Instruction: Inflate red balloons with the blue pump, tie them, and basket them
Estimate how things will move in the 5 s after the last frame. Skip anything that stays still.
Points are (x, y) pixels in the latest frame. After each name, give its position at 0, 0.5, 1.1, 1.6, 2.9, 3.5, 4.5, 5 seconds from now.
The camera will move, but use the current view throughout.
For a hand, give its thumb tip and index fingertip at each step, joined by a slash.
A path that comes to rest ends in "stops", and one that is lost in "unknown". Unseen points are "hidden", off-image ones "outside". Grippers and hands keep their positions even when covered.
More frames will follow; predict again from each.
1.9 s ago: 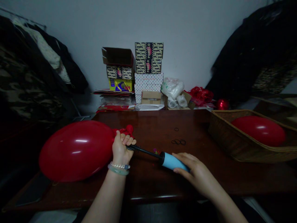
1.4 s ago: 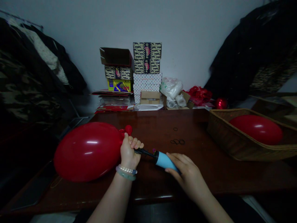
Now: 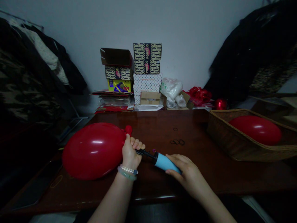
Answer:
inflated red balloon: (94, 151) (75, 147) (99, 150) (85, 144) (96, 128) (98, 141) (138, 121) (148, 113)
blue hand pump: (165, 163) (172, 163) (164, 163) (162, 167) (187, 153) (186, 154) (192, 161) (192, 161)
left hand: (129, 133)/(131, 144) (128, 131)/(130, 145) (133, 133)/(137, 147) (132, 133)/(137, 148) (135, 134)/(138, 150) (143, 138)/(144, 154) unknown
right hand: (168, 170)/(165, 156) (176, 169)/(172, 156) (167, 170)/(165, 156) (163, 174)/(161, 156) (186, 156)/(186, 145) (185, 158)/(185, 146) (146, 157)/(145, 150) (149, 144)/(152, 153)

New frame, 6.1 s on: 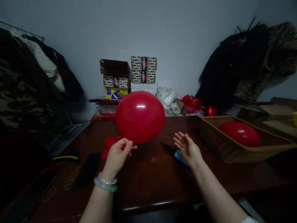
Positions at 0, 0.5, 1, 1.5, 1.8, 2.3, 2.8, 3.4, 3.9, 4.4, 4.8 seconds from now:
inflated red balloon: (140, 117) (171, 176) (162, 160) (154, 129) (169, 131) (174, 137) (166, 144) (166, 137) (125, 126) (129, 144) (141, 175)
small red rubber band: (150, 172) (150, 172) (150, 172) (150, 172) (150, 172) (150, 172) (150, 172) (150, 172) (150, 172) (152, 171) (169, 146)
left hand: (133, 141)/(131, 149) (135, 150)/(131, 158) (130, 143)/(130, 143) (124, 140)/(127, 137) (131, 144)/(134, 140) (139, 147)/(141, 148) (129, 143)/(130, 149) (134, 142)/(134, 152) (108, 137)/(107, 145) (112, 144)/(110, 153) (117, 155)/(110, 167)
right hand: (183, 133)/(178, 133) (196, 139)/(180, 142) (196, 165)/(184, 135) (200, 143)/(180, 135) (206, 140)/(186, 132) (201, 149)/(191, 134) (191, 152)/(187, 140) (187, 156)/(190, 134) (163, 167)/(160, 162) (153, 169)/(152, 172) (170, 144)/(169, 149)

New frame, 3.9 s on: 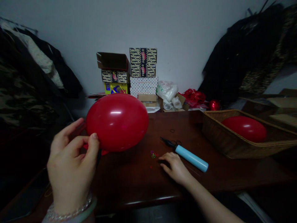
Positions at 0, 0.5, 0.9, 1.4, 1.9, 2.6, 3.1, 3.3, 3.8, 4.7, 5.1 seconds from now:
inflated red balloon: (117, 123) (122, 142) (136, 178) (155, 190) (152, 193) (151, 193) (151, 193) (151, 193) (152, 191) (152, 194) (151, 195)
small red rubber band: (151, 167) (151, 168) (168, 143) (152, 148) (147, 154) (146, 153) (148, 150) (147, 152) (149, 153) (148, 149) (144, 150)
left hand: (98, 136)/(97, 144) (103, 143)/(101, 153) (108, 155)/(101, 169) (147, 161)/(146, 171) (146, 159)/(143, 171) (145, 159)/(142, 171) (145, 159)/(142, 172) (145, 160)/(142, 172) (145, 160)/(143, 171) (145, 160)/(142, 173) (146, 161)/(143, 175)
right hand: (162, 164)/(159, 159) (152, 166)/(151, 169) (170, 141)/(169, 146) (152, 146)/(156, 154) (148, 152)/(151, 160) (149, 151)/(149, 157) (153, 148)/(149, 150) (151, 155)/(148, 153) (154, 149)/(156, 157) (156, 149)/(156, 144) (147, 153)/(150, 143)

